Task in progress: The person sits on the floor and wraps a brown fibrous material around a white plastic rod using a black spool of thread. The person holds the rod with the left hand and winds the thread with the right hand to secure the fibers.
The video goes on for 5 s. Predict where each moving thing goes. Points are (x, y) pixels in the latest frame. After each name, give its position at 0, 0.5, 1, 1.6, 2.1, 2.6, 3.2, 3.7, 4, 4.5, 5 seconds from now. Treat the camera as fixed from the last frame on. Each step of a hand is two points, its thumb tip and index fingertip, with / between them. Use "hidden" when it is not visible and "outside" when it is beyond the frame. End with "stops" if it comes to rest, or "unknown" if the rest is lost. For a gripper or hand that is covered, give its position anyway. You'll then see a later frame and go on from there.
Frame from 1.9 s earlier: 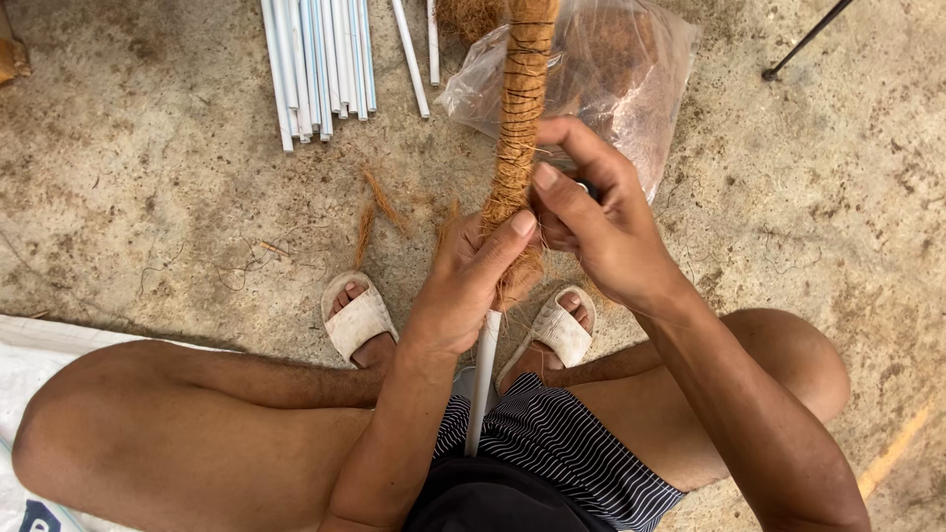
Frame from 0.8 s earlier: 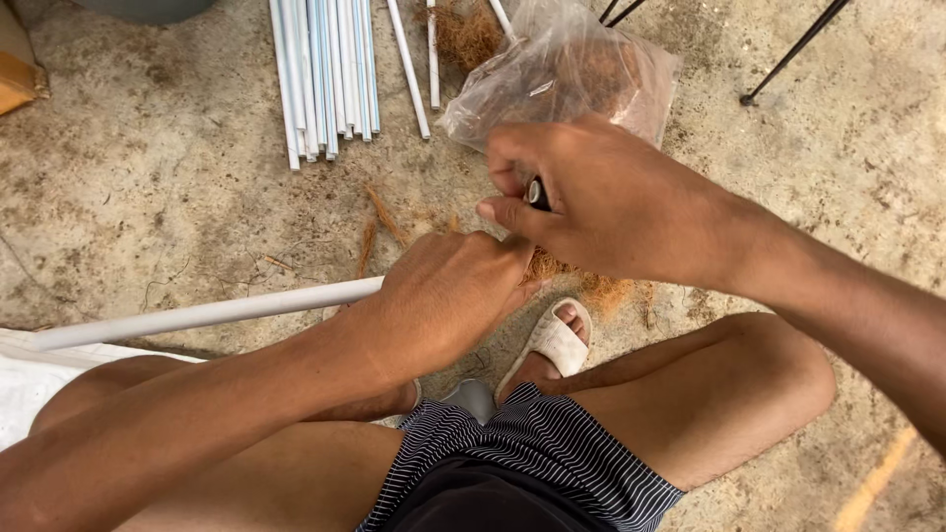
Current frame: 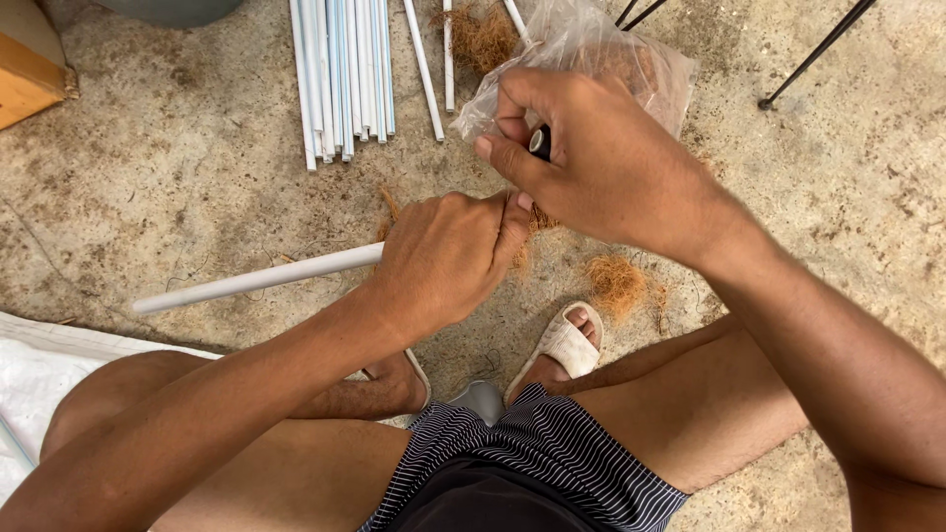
white rod wrapped in brown fiber: (532, 219) (565, 171) (574, 197) (583, 234) (580, 238) (586, 248) (579, 227) (567, 225) (565, 231) (600, 299) (631, 371)
black thread spool: (541, 142) (651, 176) (668, 224) (640, 250) (633, 244) (646, 241) (629, 234) (623, 262) (640, 286) (623, 261) (582, 304)
left hand: (527, 213)/(506, 243) (546, 161)/(553, 220) (548, 191)/(561, 247) (541, 241)/(577, 268) (549, 244)/(572, 291) (550, 240)/(582, 292) (544, 247)/(585, 265) (546, 228)/(570, 265) (538, 232)/(567, 274) (563, 286)/(584, 345) (608, 351)/(609, 404)
right hand: (489, 151)/(518, 168) (615, 113)/(626, 142) (615, 164)/(647, 199) (576, 257)/(582, 256) (572, 257)/(561, 229) (592, 258)/(579, 231) (576, 242)/(566, 228) (572, 249)/(581, 266) (588, 269)/(602, 297) (591, 259)/(606, 265) (562, 355)/(593, 332)

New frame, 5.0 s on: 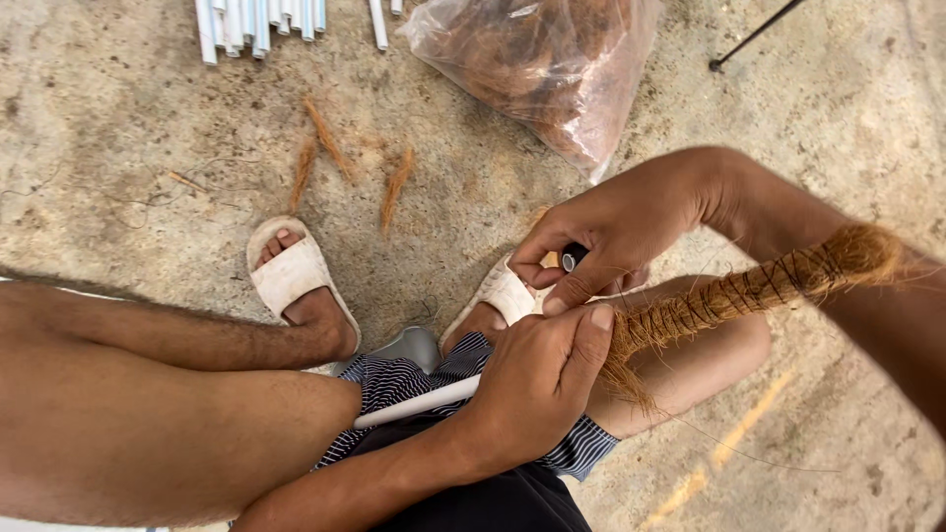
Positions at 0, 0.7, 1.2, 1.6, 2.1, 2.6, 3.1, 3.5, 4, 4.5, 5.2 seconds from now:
white rod wrapped in brown fiber: (624, 331) (645, 325) (632, 281) (616, 254) (603, 230) (598, 237) (539, 183) (522, 177) (533, 154) (520, 162) (520, 163)
black thread spool: (572, 259) (583, 249) (573, 222) (611, 251) (684, 306) (708, 249) (609, 164) (581, 157) (588, 150) (573, 158) (576, 154)
left hand: (606, 311)/(593, 365) (626, 327)/(606, 377) (618, 262)/(617, 326) (606, 230)/(603, 284) (566, 222)/(581, 282) (553, 218)/(570, 279) (507, 181)/(535, 213) (486, 158)/(519, 219) (538, 188)/(527, 160) (508, 184)/(532, 183) (496, 158)/(481, 155)
right hand: (548, 313)/(581, 290) (567, 301)/(613, 278) (552, 250)/(599, 243) (557, 194)/(563, 166) (630, 214)/(669, 256) (661, 198)/(686, 197) (544, 179)/(535, 147) (526, 174)/(541, 175) (527, 160)/(535, 157) (524, 215)/(563, 174) (525, 199)/(549, 163)

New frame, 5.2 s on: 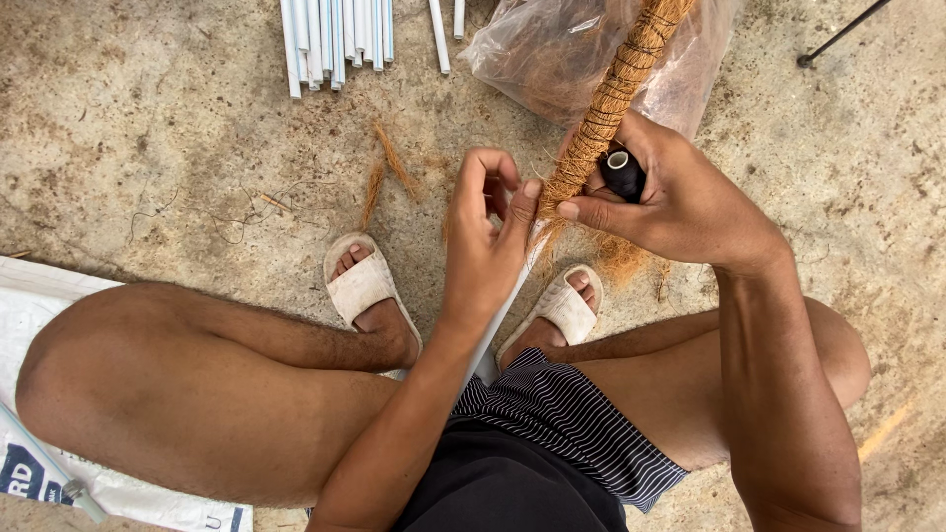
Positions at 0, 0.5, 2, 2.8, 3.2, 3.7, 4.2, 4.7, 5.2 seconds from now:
white rod wrapped in brown fiber: (563, 180) (555, 179) (542, 183) (543, 171) (542, 171) (540, 156) (549, 161) (564, 175) (573, 169)
black thread spool: (622, 171) (609, 169) (591, 166) (585, 161) (590, 162) (583, 150) (605, 156) (619, 148) (623, 143)
left hand: (539, 175)/(525, 172) (537, 201)/(556, 211) (513, 166)/(567, 229) (523, 189)/(545, 205) (531, 199)/(554, 194) (527, 180)/(550, 203) (528, 174)/(557, 203) (514, 195)/(540, 161) (564, 220)/(559, 189)
right hand: (568, 216)/(594, 180) (554, 215)/(583, 183) (552, 211)/(558, 174) (557, 204)/(541, 148) (559, 196)/(549, 165) (553, 168)/(530, 132) (568, 135)/(566, 120) (571, 144)/(562, 150) (579, 136)/(574, 150)

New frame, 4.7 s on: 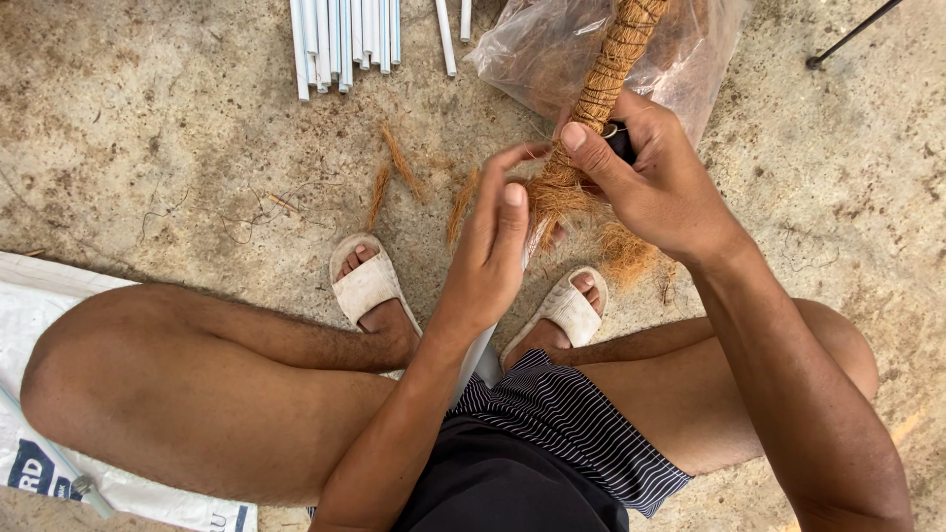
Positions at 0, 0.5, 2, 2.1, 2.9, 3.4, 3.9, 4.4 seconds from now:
black thread spool: (618, 142) (622, 137) (610, 136) (609, 138) (601, 139) (604, 137) (597, 140) (597, 141)
left hand: (513, 190)/(541, 156) (565, 215)/(558, 184) (383, 196)/(388, 180) (321, 199)/(316, 181) (532, 182)/(524, 176) (553, 183)/(535, 189) (542, 180)/(530, 188) (488, 178)/(494, 190)
right hand: (570, 139)/(561, 145) (577, 130)/(573, 145) (564, 132)/(570, 151) (563, 132)/(572, 153) (553, 136)/(568, 159) (556, 135)/(571, 160) (552, 180)/(562, 152) (551, 177)/(585, 161)

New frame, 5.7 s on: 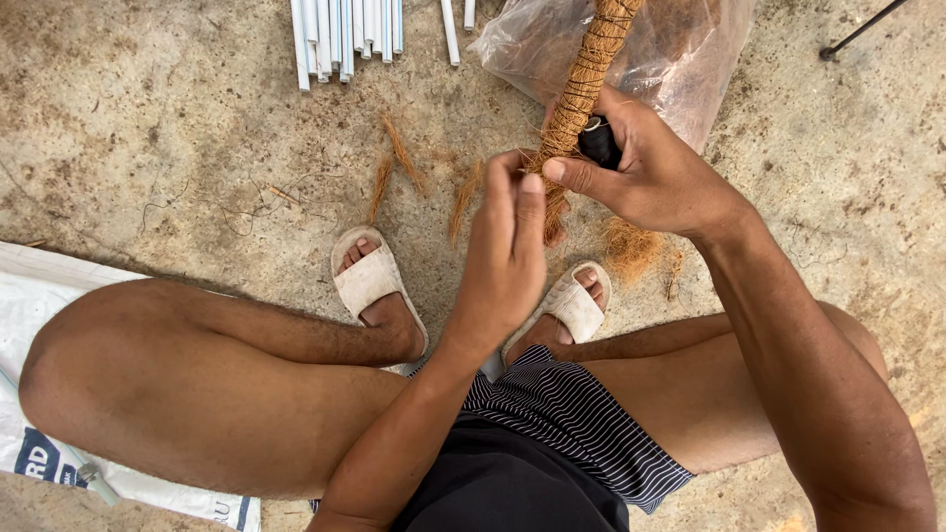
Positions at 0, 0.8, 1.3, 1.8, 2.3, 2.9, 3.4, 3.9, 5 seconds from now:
white rod wrapped in brown fiber: (556, 151) (559, 158) (551, 154) (551, 154) (539, 174) (627, 341) (611, 264) (642, 238) (649, 246)
black thread spool: (599, 140) (601, 153) (605, 142) (630, 141) (643, 190) (613, 241) (617, 208) (701, 252) (814, 273)
left hand: (531, 173)/(540, 161) (535, 173)/(564, 200) (527, 160)/(561, 194) (553, 191)/(561, 205) (541, 199)/(554, 215) (633, 371)/(591, 350) (630, 283)/(598, 268) (640, 254)/(617, 247) (667, 282)/(663, 268)
right hand: (546, 176)/(552, 146) (554, 190)/(550, 143) (567, 133)/(552, 105) (593, 114)/(601, 77) (589, 175)/(631, 166) (585, 287)/(609, 278) (600, 225)/(631, 220) (671, 190)/(695, 207) (778, 203)/(809, 232)

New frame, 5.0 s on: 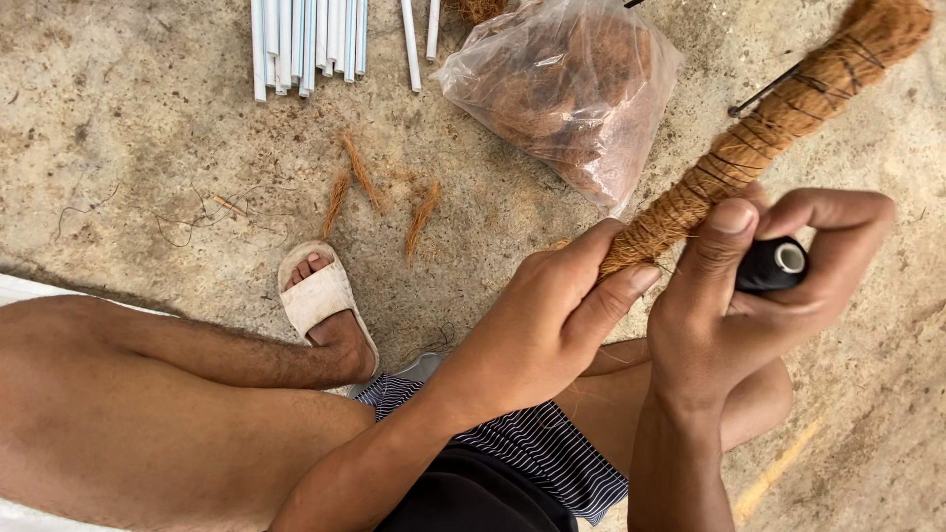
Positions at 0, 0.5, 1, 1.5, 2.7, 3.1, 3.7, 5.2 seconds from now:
white rod wrapped in brown fiber: (633, 244) (616, 206) (585, 202) (573, 198) (542, 187) (537, 188) (539, 192) (568, 254)
black thread spool: (772, 265) (730, 170) (656, 179) (634, 164) (600, 154) (594, 153) (681, 196) (663, 228)
left hand: (652, 273)/(642, 266) (592, 223)/(599, 272) (551, 224)/(563, 272) (561, 204)/(577, 229) (557, 207)/(537, 181) (556, 196)/(533, 189) (515, 171)/(521, 202) (542, 224)/(595, 255)
right hand: (744, 204)/(764, 233) (696, 155)/(699, 165) (601, 194)/(570, 151) (581, 175)/(579, 176) (547, 162)/(544, 163) (540, 163)/(542, 166) (613, 166)/(637, 160) (599, 271)/(585, 194)

